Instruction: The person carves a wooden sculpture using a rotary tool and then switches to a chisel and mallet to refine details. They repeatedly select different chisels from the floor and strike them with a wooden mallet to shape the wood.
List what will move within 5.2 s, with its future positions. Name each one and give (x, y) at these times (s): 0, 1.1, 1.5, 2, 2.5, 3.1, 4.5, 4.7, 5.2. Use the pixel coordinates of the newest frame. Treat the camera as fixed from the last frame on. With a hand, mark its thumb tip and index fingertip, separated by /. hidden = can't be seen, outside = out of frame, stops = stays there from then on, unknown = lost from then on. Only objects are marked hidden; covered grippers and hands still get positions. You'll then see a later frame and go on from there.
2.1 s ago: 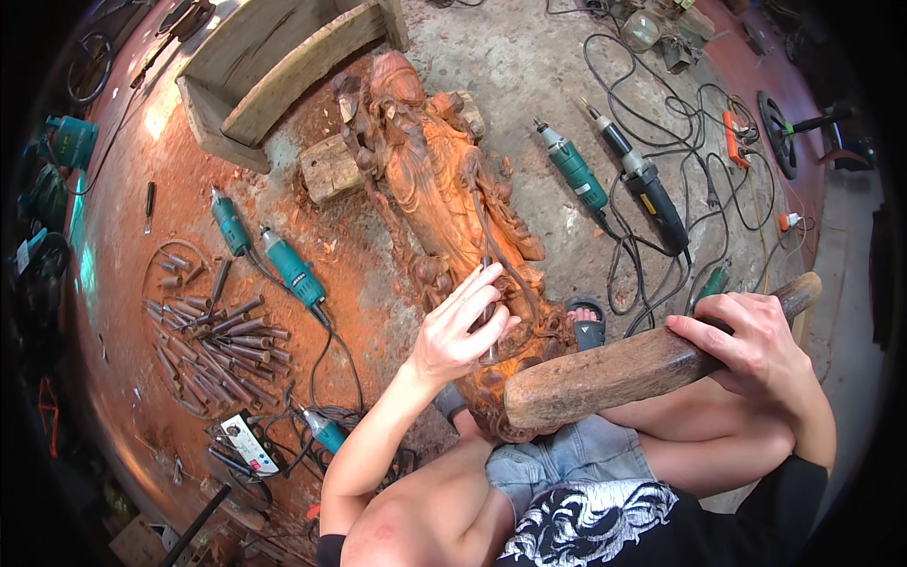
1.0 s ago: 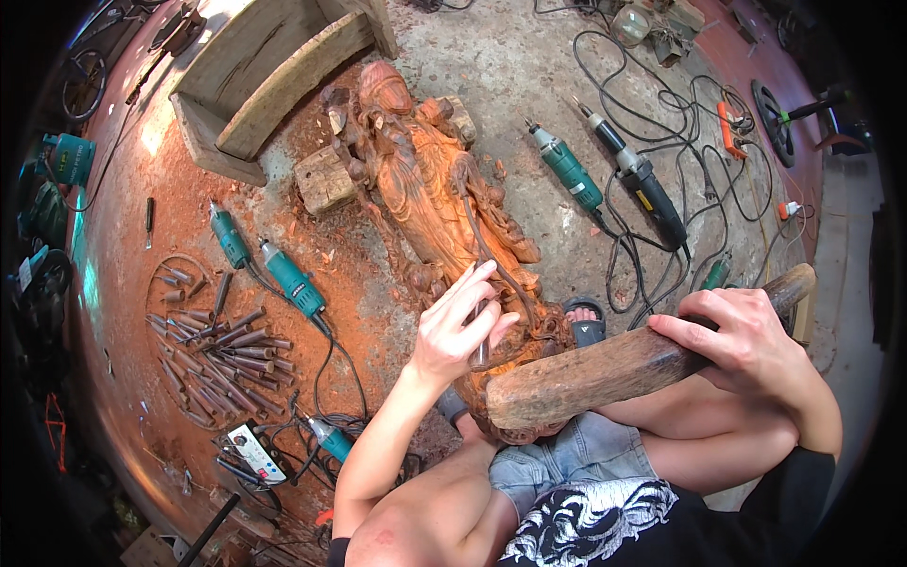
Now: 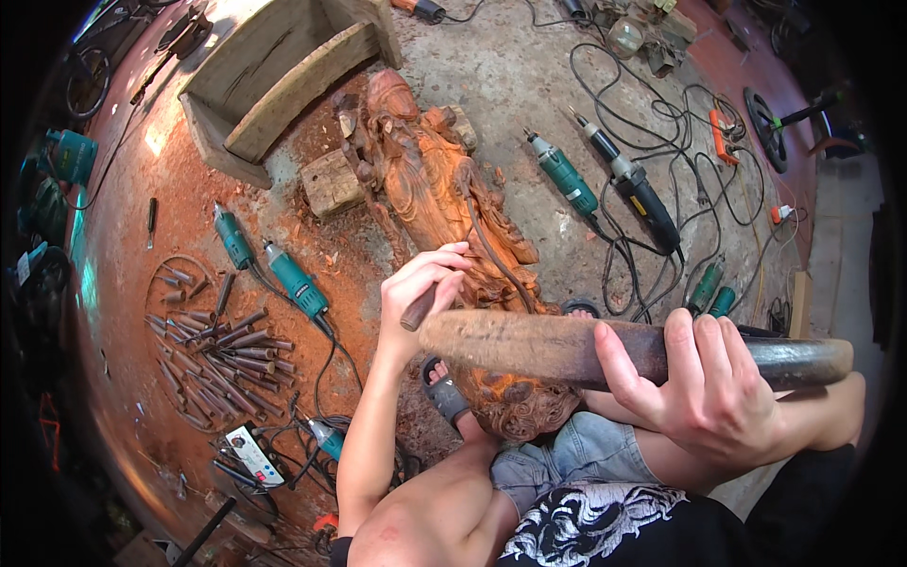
long wooden mallet club: (631, 354) (621, 389) (621, 382) (630, 352) (626, 358) (614, 394) (578, 317) (580, 320) (575, 299)
slim dark-handled chisel: (432, 293) (464, 312) (473, 318) (476, 325) (444, 303) (436, 301) (248, 383) hidden hidden
left hand: (461, 276)/(458, 278) (490, 286)/(481, 295) (498, 298)/(484, 303) (500, 301)/(481, 307) (474, 286)/(462, 286) (462, 281)/(455, 293) (257, 391)/(258, 384) (264, 402)/(264, 396) (286, 426)/(284, 418)
right hand: (650, 377)/(601, 334) (660, 378)/(601, 361) (659, 384)/(600, 369) (658, 371)/(602, 340) (639, 370)/(584, 342) (631, 407)/(572, 389) (581, 353)/(589, 322) (578, 353)/(588, 323) (574, 332)/(592, 296)

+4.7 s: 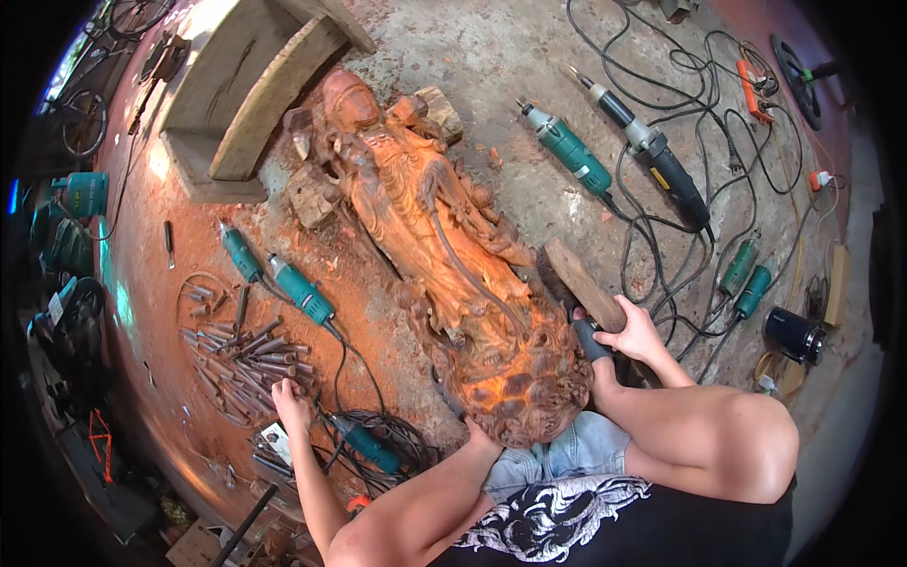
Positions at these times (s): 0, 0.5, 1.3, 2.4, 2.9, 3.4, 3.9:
long wooden mallet club: (598, 301) (592, 279) (622, 276) (653, 252) (621, 195) (628, 203) (625, 227)
wide flat chisel with pale handle end: hidden hidden (282, 353) (391, 277) (407, 256) stops
left hand: (293, 394)/(293, 389) (315, 415)/(312, 408) (294, 367)/(287, 351) (416, 241)/(422, 259) (446, 219)/(437, 227) (431, 194)/(436, 191) (447, 231)/(437, 219)
right hand: (595, 338)/(608, 303) (590, 316)/(611, 274) (614, 307)/(627, 268) (655, 303)/(664, 245) (677, 254)/(682, 169) (711, 203)/(675, 143) (690, 246)/(675, 186)

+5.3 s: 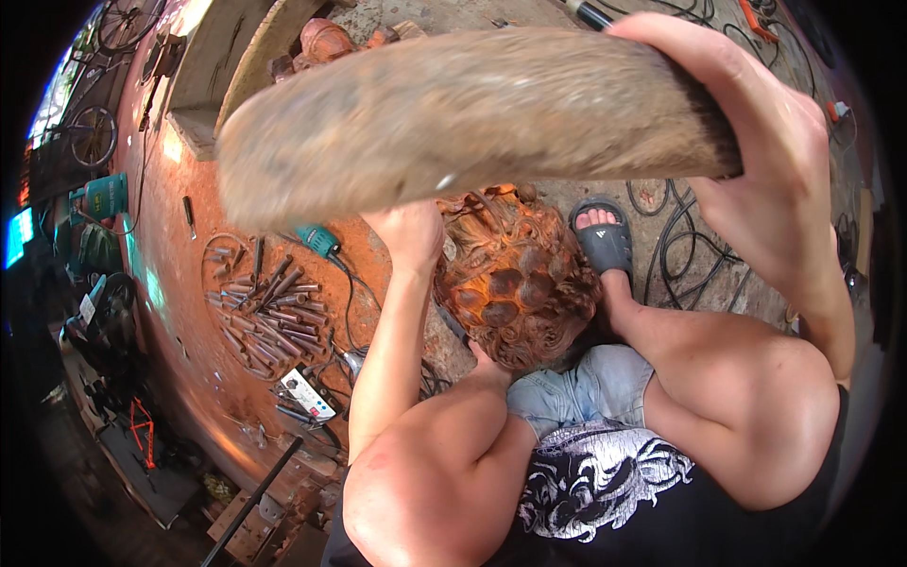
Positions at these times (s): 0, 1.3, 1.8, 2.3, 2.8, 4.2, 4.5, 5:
long wooden mallet club: (581, 113) (651, 142) (623, 148) (668, 123) (639, 143) (681, 203) (728, 212) (648, 197)
wide flat chisel with pale handle end: hidden (409, 185) hidden hidden hidden hidden (570, 198) (331, 202)
left hand: (405, 171)/(390, 157) (422, 142)/(430, 169) (391, 206)/(384, 184) (439, 180)/(429, 169) (445, 182)/(435, 163) (592, 191)/(561, 207) (585, 177)/(555, 196) (307, 209)/(308, 220)
right hand: (683, 114)/(610, 35) (705, 179)/(692, 106) (691, 154)/(660, 74) (681, 120)/(654, 42) (677, 140)/(651, 79) (703, 188)/(718, 160) (706, 188)/(719, 170) (657, 246)/(665, 196)

